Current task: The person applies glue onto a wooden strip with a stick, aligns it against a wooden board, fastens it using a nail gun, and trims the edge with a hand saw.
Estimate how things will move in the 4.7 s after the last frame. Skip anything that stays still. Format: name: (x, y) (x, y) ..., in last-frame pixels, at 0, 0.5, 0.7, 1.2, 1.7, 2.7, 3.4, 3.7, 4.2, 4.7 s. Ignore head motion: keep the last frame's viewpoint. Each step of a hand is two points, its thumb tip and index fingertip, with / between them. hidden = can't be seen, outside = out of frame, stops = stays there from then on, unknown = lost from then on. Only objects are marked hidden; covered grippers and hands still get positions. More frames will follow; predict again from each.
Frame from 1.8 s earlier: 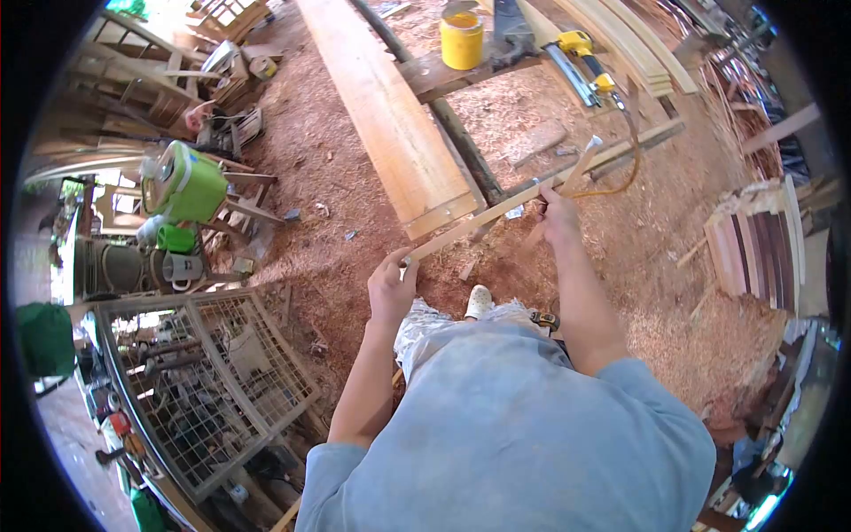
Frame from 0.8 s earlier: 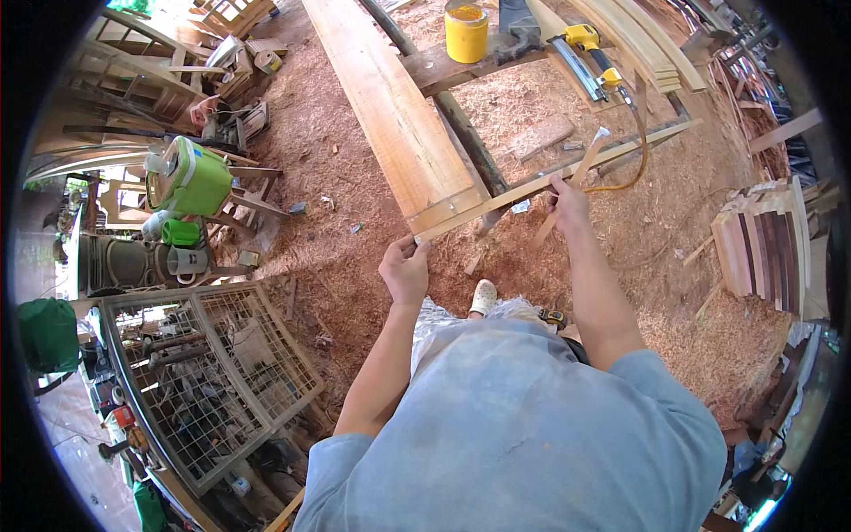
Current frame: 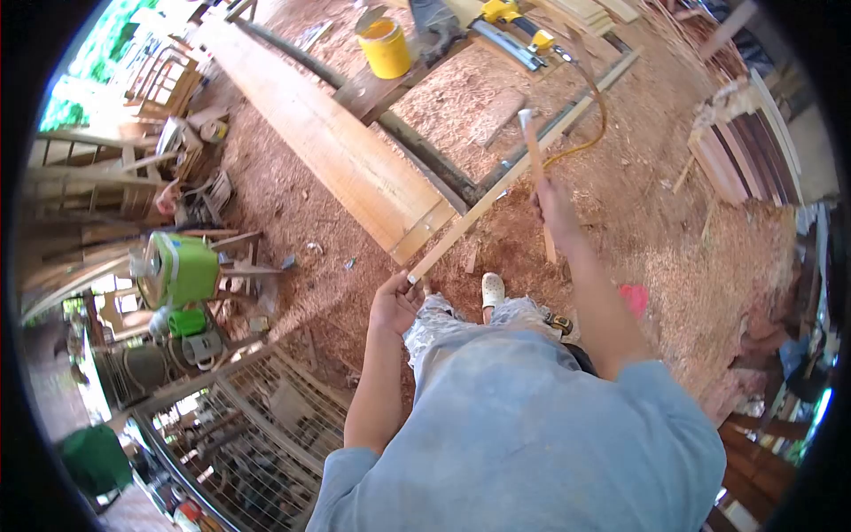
long thin wooden strip: (521, 168) (516, 149) (508, 154) (506, 157) (505, 158) (500, 161) (499, 160) (502, 160) (497, 158) (493, 158)
flat wooden glue stick: (540, 184) (492, 256) (492, 259) (497, 260) (508, 251) (502, 260) (486, 276) (498, 260) (481, 279) (500, 267)
right hand: (534, 181)/(531, 183) (493, 265)/(492, 248) (492, 268)/(495, 249) (497, 271)/(501, 250) (513, 259)/(511, 240) (496, 267)/(495, 253) (493, 277)/(490, 262) (494, 261)/(492, 244) (484, 280)/(484, 266) (493, 273)/(494, 258)

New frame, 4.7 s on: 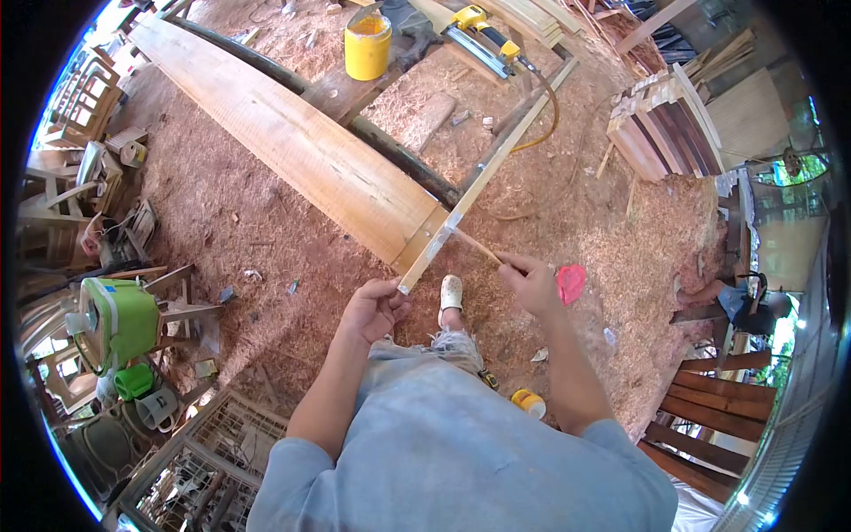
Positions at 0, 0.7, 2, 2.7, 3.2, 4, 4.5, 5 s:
long thin wooden strip: (495, 162) (494, 163) (490, 164) (493, 163) (494, 161) (501, 152) (510, 155) (512, 142)
flat wooden glue stick: (503, 263) (489, 267) (466, 303) (461, 325) (464, 302) (470, 61) (428, 0) (422, 2)
left hand: (392, 279)/(399, 279) (380, 269)/(399, 275) (370, 266)/(393, 272) (368, 263)/(391, 267) (366, 264)/(392, 271) (402, 289)/(390, 279) (413, 292)/(398, 286) (401, 305)/(395, 300)
right hand: (498, 270)/(495, 256) (492, 273)/(488, 257) (470, 308)/(466, 294) (463, 322)/(456, 307) (470, 313)/(462, 300) (489, 75)/(488, 73) (403, 7)/(405, 5) (519, 142)/(526, 140)

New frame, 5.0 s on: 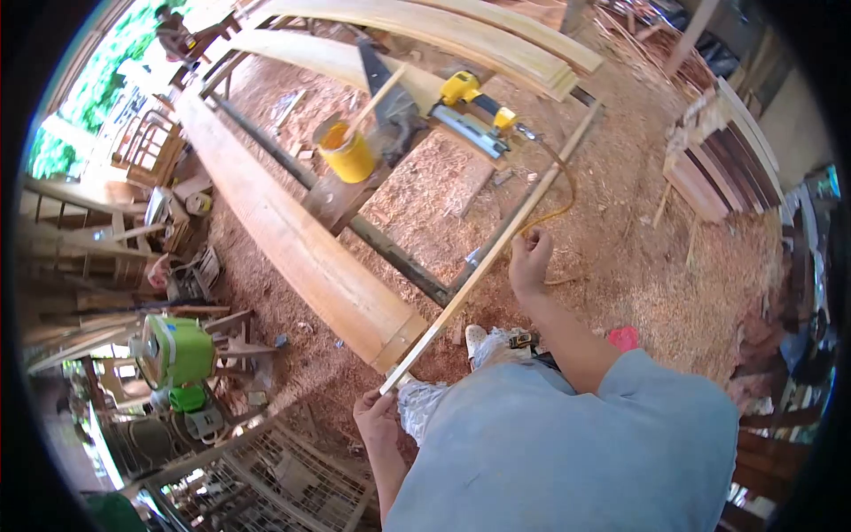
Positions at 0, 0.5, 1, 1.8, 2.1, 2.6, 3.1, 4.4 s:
long thin wooden strip: (512, 229) (492, 245) (475, 256) (473, 250) (480, 244) (499, 224) (491, 233) (485, 232)
left hand: (386, 393)/(382, 388) (381, 386)/(376, 388) (376, 371)/(372, 374) (376, 367)/(374, 366) (372, 368)/(371, 367) (376, 365)/(377, 366) (374, 358)/(373, 359) (395, 346)/(392, 304)
right hand: (515, 231)/(526, 226) (507, 214)/(502, 218) (502, 203)/(505, 214) (497, 199)/(501, 207) (497, 202)/(503, 210) (479, 230)/(481, 241) (415, 322)/(413, 317) (403, 327)/(411, 307)

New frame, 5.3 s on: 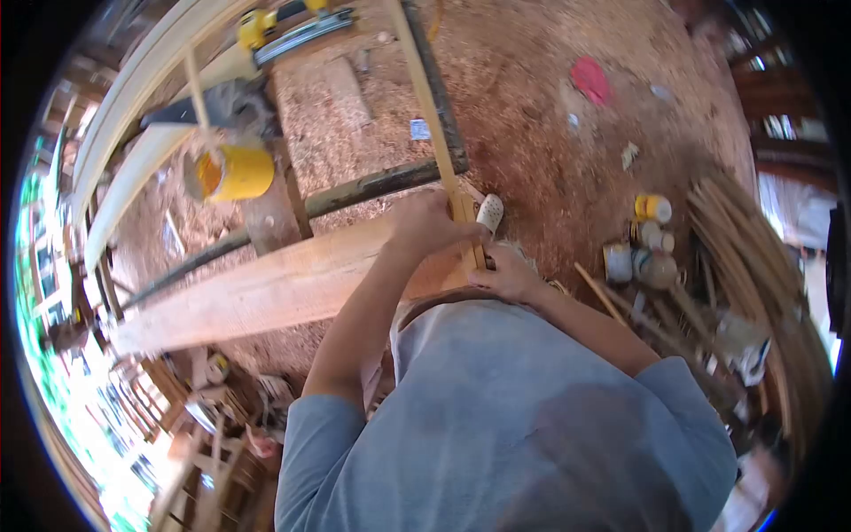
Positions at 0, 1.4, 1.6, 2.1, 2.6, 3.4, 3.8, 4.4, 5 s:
long thin wooden strip: (429, 113) (438, 131) (438, 133) (437, 128) (440, 131) (438, 127) (433, 117) (424, 100) (438, 130)
left hand: (483, 227)/(444, 211) (480, 231)/(441, 212) (481, 234)/(442, 213) (463, 188)/(454, 185) (460, 187)/(454, 182) (463, 193)/(446, 190) (389, 218)/(388, 215) (389, 234)/(370, 223) (469, 252)/(473, 218)
right hand: (472, 270)/(469, 256) (484, 260)/(465, 249) (485, 263)/(494, 248) (481, 260)/(463, 251) (482, 261)/(464, 249) (483, 263)/(466, 251) (465, 272)/(460, 260) (480, 260)/(463, 250) (483, 258)/(466, 255)

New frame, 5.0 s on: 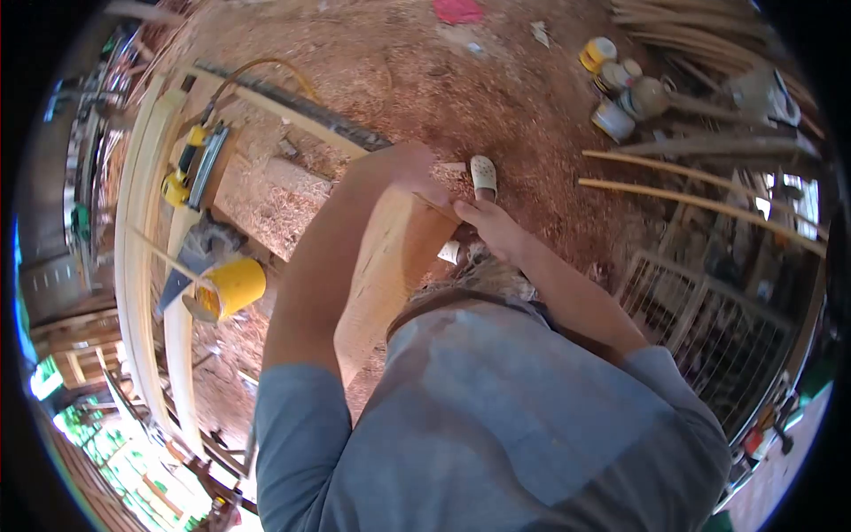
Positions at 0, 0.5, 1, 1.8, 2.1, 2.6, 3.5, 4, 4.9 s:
long thin wooden strip: (332, 138) (339, 136) (302, 127) (328, 140) (319, 138) (304, 130) (303, 118) (298, 110) (321, 134)
left hand: (436, 201)/(422, 174) (437, 199)/(418, 178) (440, 214)/(411, 200) (427, 200)/(403, 226) (426, 199)/(404, 227) (426, 198)/(398, 224) (421, 208)/(388, 221) (418, 214)/(382, 219) (422, 205)/(402, 229)
right hand: (458, 197)/(448, 209) (456, 198)/(458, 199) (455, 208)/(452, 202) (445, 212)/(438, 211) (447, 215)/(441, 212) (437, 163)/(386, 157) (436, 199)/(432, 190) (459, 201)/(452, 201) (478, 202)/(442, 203)

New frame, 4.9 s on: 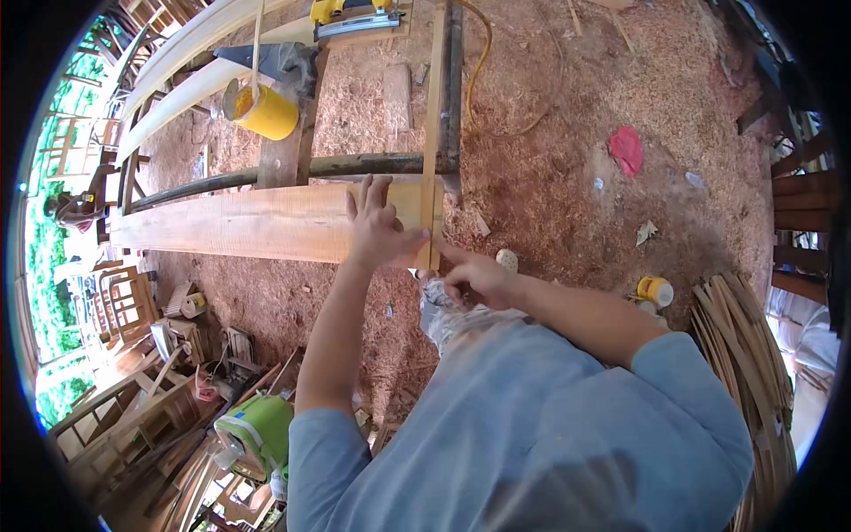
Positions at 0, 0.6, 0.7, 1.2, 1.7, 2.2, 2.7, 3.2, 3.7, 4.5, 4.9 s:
long thin wooden strip: (433, 113) (430, 106) (428, 110) (433, 87) (427, 75) (438, 67) (425, 71) (417, 108) (410, 129) (412, 142) hidden
yellow pneumatic nail gun: (351, 13) (351, 13) (351, 13) (351, 13) (351, 13) (361, 14) (568, 34) (553, 303) (490, 338) (468, 305) (464, 307)
left hand: (422, 230)/(393, 225) (421, 231)/(392, 223) (422, 231)/(394, 224) (435, 231)/(401, 221) (434, 234)/(413, 220) (432, 235)/(420, 223) (434, 232)/(413, 219) (432, 232)/(409, 218) (429, 227)/(409, 212) (432, 228)/(410, 208) unknown
right hand: (449, 274)/(433, 244) (426, 259)/(425, 261) (425, 259)/(423, 259) (439, 254)/(446, 257) (402, 24)/(415, 24) (352, 7)/outside (555, 51)/(546, 31) (545, 310)/(540, 278) (488, 347)/(463, 305) (457, 332)/(451, 279) (454, 325)/(449, 276)

